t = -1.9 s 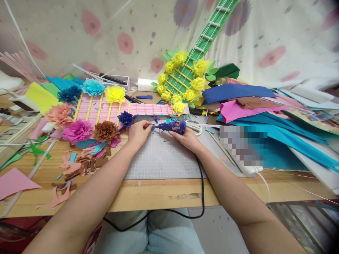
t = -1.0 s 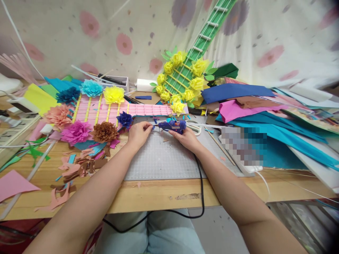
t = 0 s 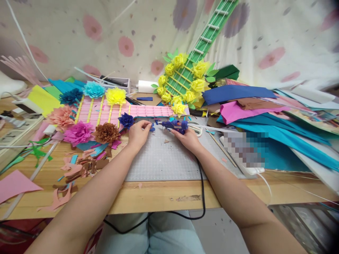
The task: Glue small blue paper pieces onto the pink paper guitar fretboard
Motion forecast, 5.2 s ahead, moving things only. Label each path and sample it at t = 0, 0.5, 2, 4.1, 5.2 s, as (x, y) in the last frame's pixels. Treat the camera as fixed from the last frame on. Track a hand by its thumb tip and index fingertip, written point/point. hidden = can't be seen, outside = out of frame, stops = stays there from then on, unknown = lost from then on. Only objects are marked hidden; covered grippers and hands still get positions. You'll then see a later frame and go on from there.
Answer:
small blue paper piece: (153, 124) (138, 110) hidden hidden hidden
left hand: (150, 125)/(151, 125) (133, 111)/(135, 111) (117, 125)/(116, 123) (110, 116)/(111, 112) (125, 122)/(123, 123)
right hand: (171, 130)/(173, 128) (174, 128)/(182, 124) (128, 121)/(130, 108) (134, 114)/(132, 109) (187, 144)/(192, 145)

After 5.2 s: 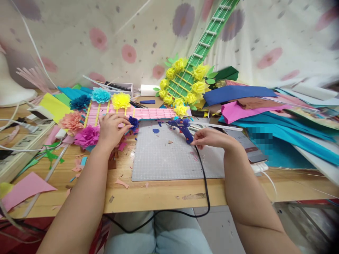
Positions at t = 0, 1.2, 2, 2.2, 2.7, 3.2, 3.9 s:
blue hot glue gun: (182, 126) (183, 119) (185, 121) (184, 123) (177, 128) stops
left hand: (131, 124)/(128, 126) (159, 130)/(156, 128) (157, 130)/(156, 127) (156, 131)/(156, 129) (155, 130)/(154, 128) stops
right hand: (190, 144)/(195, 145) (179, 123)/(179, 125) (179, 125)/(180, 130) (177, 127)/(180, 132) (173, 134)/(172, 132) stops

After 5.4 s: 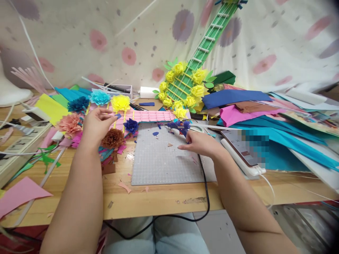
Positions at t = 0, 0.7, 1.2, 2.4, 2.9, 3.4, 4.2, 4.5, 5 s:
small blue paper piece: (118, 116) (115, 121) (123, 126) (129, 125) hidden hidden hidden hidden hidden
left hand: (119, 116)/(112, 113) (113, 124)/(104, 118) (120, 128)/(115, 122) (125, 128)/(123, 124) (120, 128)/(121, 122) (123, 128)/(122, 120) (116, 117)/(110, 111) (107, 117)/(106, 114) (146, 124)/(147, 124)
right hand: (178, 146)/(186, 142) (124, 130)/(119, 117) (131, 127)/(126, 119) (132, 127)/(126, 121) (132, 128)/(126, 121) (132, 127)/(126, 121) (133, 126)/(127, 120) (134, 123)/(129, 116) (158, 130)/(155, 129)

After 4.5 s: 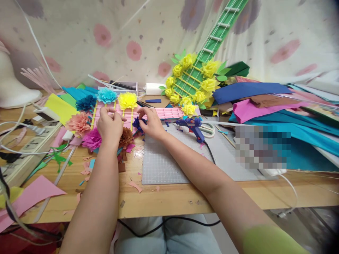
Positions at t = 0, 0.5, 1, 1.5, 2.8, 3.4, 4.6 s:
blue paper scrap: (164, 131) (164, 131) (164, 130) (173, 133) stops
left hand: (115, 115)/(114, 112) (155, 122)/(156, 122) (161, 132)/(164, 129) (173, 133)/(170, 131) (174, 134)/(167, 128) (171, 133)/(164, 130) (175, 132)/(168, 128)
right hand: (142, 121)/(136, 114) (166, 128)/(164, 127) (191, 142)/(204, 146) (175, 136)/(176, 129) (177, 136)/(179, 131) stops

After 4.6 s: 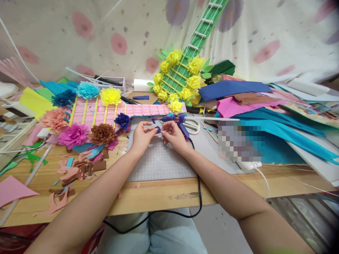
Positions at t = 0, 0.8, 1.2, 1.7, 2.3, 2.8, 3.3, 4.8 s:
right hand: (161, 131)/(164, 127) (160, 131)/(164, 126) (160, 132)/(164, 127) (159, 132)/(164, 129) (160, 130)/(165, 128) (161, 133)/(163, 130) (162, 137)/(159, 131) (183, 127)/(190, 126)

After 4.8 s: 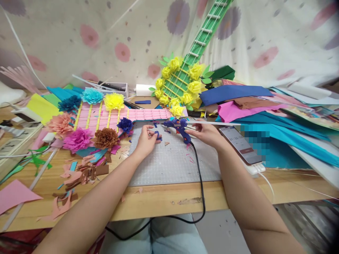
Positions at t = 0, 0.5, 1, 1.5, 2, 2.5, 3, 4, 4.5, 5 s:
small blue paper piece: (156, 133) (154, 132) (154, 133) (154, 133) (155, 133) (156, 132) (149, 127) (133, 114) (142, 123) (134, 128)
left hand: (158, 134)/(152, 128) (156, 133)/(147, 126) (156, 134)/(147, 126) (156, 135)/(148, 126) (156, 135)/(149, 126) (156, 134)/(149, 125) (149, 128)/(139, 120) (124, 118)/(111, 106) (136, 130)/(130, 109) (128, 124)/(120, 105)
right hand: (185, 131)/(192, 130) (179, 131)/(178, 133) (174, 134)/(178, 138) (173, 135)/(176, 137) (173, 136)/(175, 136) (175, 130)/(177, 130) (176, 134)/(183, 129) (133, 114)/(138, 116) (142, 123)/(147, 120) (137, 129)/(142, 118)

